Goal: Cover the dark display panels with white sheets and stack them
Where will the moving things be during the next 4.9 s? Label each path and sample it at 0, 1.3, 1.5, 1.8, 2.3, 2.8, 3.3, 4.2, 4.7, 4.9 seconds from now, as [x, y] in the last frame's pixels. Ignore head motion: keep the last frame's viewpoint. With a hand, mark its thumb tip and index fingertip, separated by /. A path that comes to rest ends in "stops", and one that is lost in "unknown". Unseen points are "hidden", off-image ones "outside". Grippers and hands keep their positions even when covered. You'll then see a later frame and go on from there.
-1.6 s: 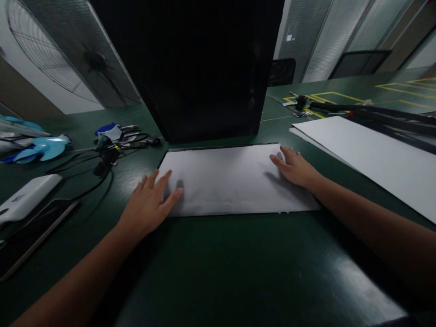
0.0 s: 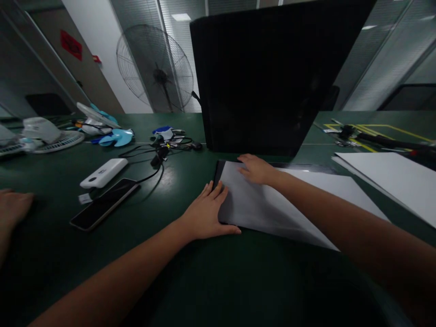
grey-white film sheet: [286, 205] [280, 194] [282, 194] [278, 193] [284, 194] [261, 194] [261, 194] hidden hidden hidden
opaque white sheet: [402, 179] [402, 179] [402, 179] [402, 179] outside [374, 188] [308, 202] [269, 193] [262, 192] [259, 192]
left hand: [241, 236]/[228, 189] [232, 231]/[238, 195] [234, 229]/[240, 195] [234, 215]/[234, 195] [230, 212]/[233, 190] [232, 209]/[231, 188] [229, 202]/[223, 178] [221, 196]/[217, 183] [215, 190]/[209, 180] [215, 191]/[209, 180]
right hand: [237, 171]/[238, 161] [323, 183]/[323, 175] [333, 190]/[335, 180] [335, 190]/[335, 182] [397, 192]/[404, 197] [345, 203]/[347, 209] [311, 243]/[288, 235] [333, 189]/[338, 193] [382, 186]/[391, 189] [396, 184]/[400, 194]

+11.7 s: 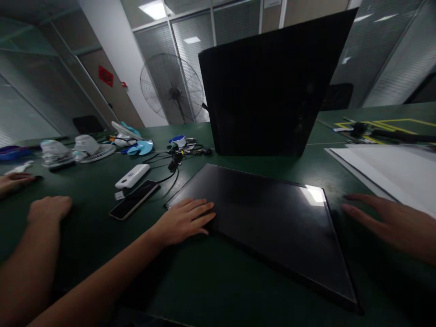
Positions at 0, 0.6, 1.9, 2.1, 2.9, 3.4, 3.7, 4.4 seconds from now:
dark display panel: [266, 216] [267, 199] [277, 202] [273, 198] [271, 206] [271, 205] [270, 201] [255, 189]
right hand: [339, 205]/[333, 197] [299, 175]/[303, 170] [277, 156]/[290, 166] [280, 152]/[293, 164] [280, 166]/[287, 170] [280, 171]/[284, 174] [288, 165]/[289, 162] [308, 191]/[308, 175]

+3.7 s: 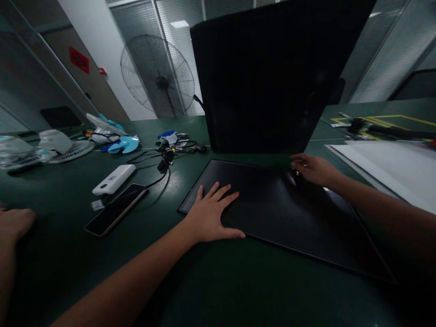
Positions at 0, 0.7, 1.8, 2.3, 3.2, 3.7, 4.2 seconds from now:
dark display panel: [276, 205] [258, 192] [264, 194] [264, 194] [264, 194] hidden hidden
grey-white film sheet: [395, 170] [395, 170] outside [280, 192] [277, 192] [273, 194] [269, 194]
left hand: [245, 240]/[240, 193] [213, 197]/[208, 179] [214, 191]/[208, 180] unknown
right hand: [295, 165]/[294, 161] [318, 195]/[315, 175] [409, 181]/[411, 181] [307, 229]/[294, 219] [303, 226]/[287, 219] [310, 230]/[294, 223] [379, 175]/[400, 170]

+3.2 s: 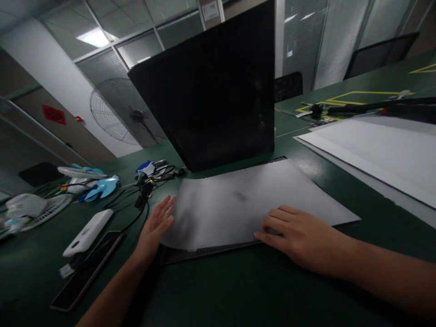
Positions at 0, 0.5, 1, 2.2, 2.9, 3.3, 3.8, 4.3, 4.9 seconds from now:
opaque white sheet: hidden hidden hidden [381, 161] [381, 161] [381, 161] [381, 161] [385, 153] [390, 148]
translucent white film sheet: hidden hidden [381, 151] [363, 185] [256, 203] [246, 207] stops
left hand: [171, 213]/[170, 198] [184, 222]/[185, 209] [187, 222]/[188, 213] [186, 223]/[189, 213] [183, 220]/[179, 204] [180, 221]/[176, 201] [180, 221]/[181, 205] stops
right hand: [270, 240]/[255, 235] [273, 244]/[260, 239] [337, 160]/[354, 149] [320, 182]/[317, 184] [272, 236]/[255, 230] [286, 193]/[278, 182] [326, 167]/[333, 155] [355, 165]/[359, 168] [366, 155]/[371, 162]

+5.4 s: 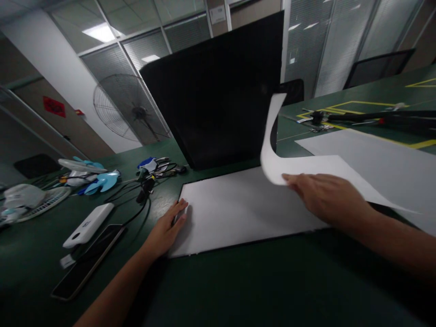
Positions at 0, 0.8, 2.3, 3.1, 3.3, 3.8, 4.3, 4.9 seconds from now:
opaque white sheet: [317, 173] [250, 200] [240, 207] [240, 207] hidden hidden hidden hidden
translucent white film sheet: [385, 163] [385, 163] [364, 160] [257, 205] [245, 205] stops
left hand: [186, 214]/[187, 203] [186, 216]/[185, 201] [192, 221]/[191, 206] [191, 221]/[185, 202] [187, 218]/[185, 201] stops
right hand: [297, 188]/[291, 181] [282, 229]/[257, 223] [337, 159]/[337, 161] [278, 238]/[259, 229] [279, 246]/[257, 230] [278, 241]/[258, 219] [279, 243]/[261, 227] [278, 239]/[266, 227]

